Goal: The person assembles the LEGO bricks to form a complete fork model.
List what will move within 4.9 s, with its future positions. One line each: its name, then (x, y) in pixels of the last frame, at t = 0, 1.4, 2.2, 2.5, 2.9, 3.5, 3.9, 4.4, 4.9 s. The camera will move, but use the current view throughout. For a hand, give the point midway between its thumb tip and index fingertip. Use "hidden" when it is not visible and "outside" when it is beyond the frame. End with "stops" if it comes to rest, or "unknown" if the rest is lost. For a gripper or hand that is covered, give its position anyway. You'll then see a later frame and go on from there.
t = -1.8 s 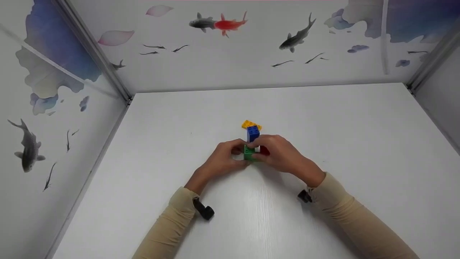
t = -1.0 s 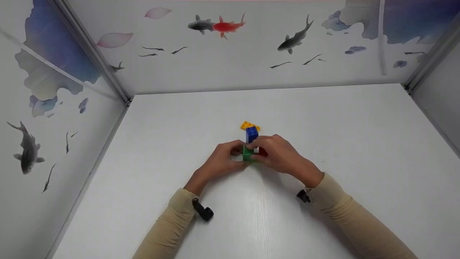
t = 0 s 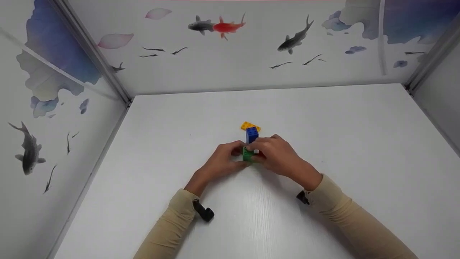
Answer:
flat yellow plate: (250, 127) (250, 127) (250, 127) (250, 127) (250, 127) (250, 127) (250, 127) (256, 128) (266, 133)
right hand: (253, 156) (253, 155) (270, 127) (268, 128) (261, 131) (260, 130) (260, 131) (265, 133) (276, 138)

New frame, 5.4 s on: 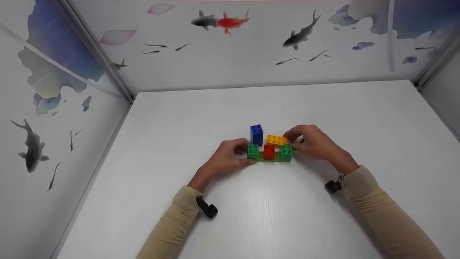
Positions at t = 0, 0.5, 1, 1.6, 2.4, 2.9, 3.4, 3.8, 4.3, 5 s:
flat yellow plate: (277, 140) (277, 140) (275, 146) (272, 155) stops
left hand: (257, 157) (257, 156) (259, 149) (259, 147) (257, 148) stops
right hand: (289, 143) (289, 143) (288, 150) (284, 153) (292, 151) stops

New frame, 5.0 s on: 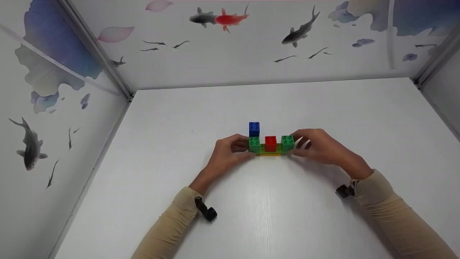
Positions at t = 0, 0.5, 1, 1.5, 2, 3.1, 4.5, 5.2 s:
left hand: (256, 149) (256, 148) (256, 149) (256, 151) (256, 151) (255, 152) (252, 136) (252, 133)

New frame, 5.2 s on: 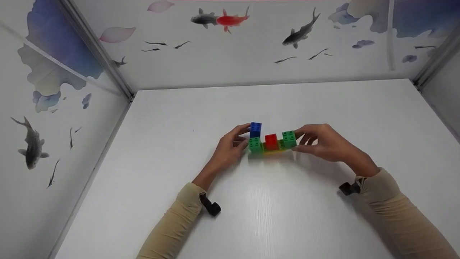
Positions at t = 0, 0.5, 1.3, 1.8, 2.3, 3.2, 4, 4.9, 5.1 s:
green square brick: (255, 145) (256, 124) (254, 119) (254, 119) (254, 118) (252, 124) (254, 124) (254, 129) (255, 130)
long lime plate with red and green bricks: (272, 145) (274, 128) (274, 124) (273, 124) (273, 124) (272, 128) (273, 128) (273, 133) (273, 134)
flat yellow plate: (272, 151) (274, 135) (273, 132) (272, 132) (273, 132) (271, 136) (272, 136) (272, 141) (272, 142)
tall blue brick: (255, 132) (256, 139) (259, 138) (259, 137) (267, 141) (270, 147) stops
left hand: (253, 133) (256, 136) (263, 140) (264, 139) (269, 141) (270, 147) (260, 131) (258, 134) (258, 135)
right hand: (295, 145) (297, 134) (296, 130) (295, 129) (295, 129) (294, 132) (295, 133) (296, 138) (295, 139)

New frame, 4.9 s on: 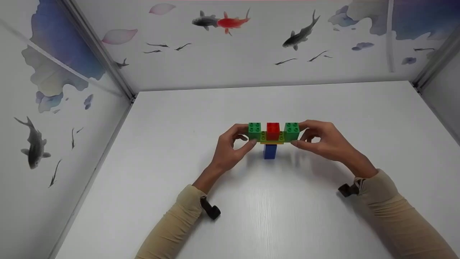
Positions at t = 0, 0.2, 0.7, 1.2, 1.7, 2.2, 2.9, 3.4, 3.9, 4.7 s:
right hand: (296, 139) (295, 140) (295, 140) (294, 141) (295, 141) (294, 141) (294, 141) (294, 137) (294, 130) (292, 133)

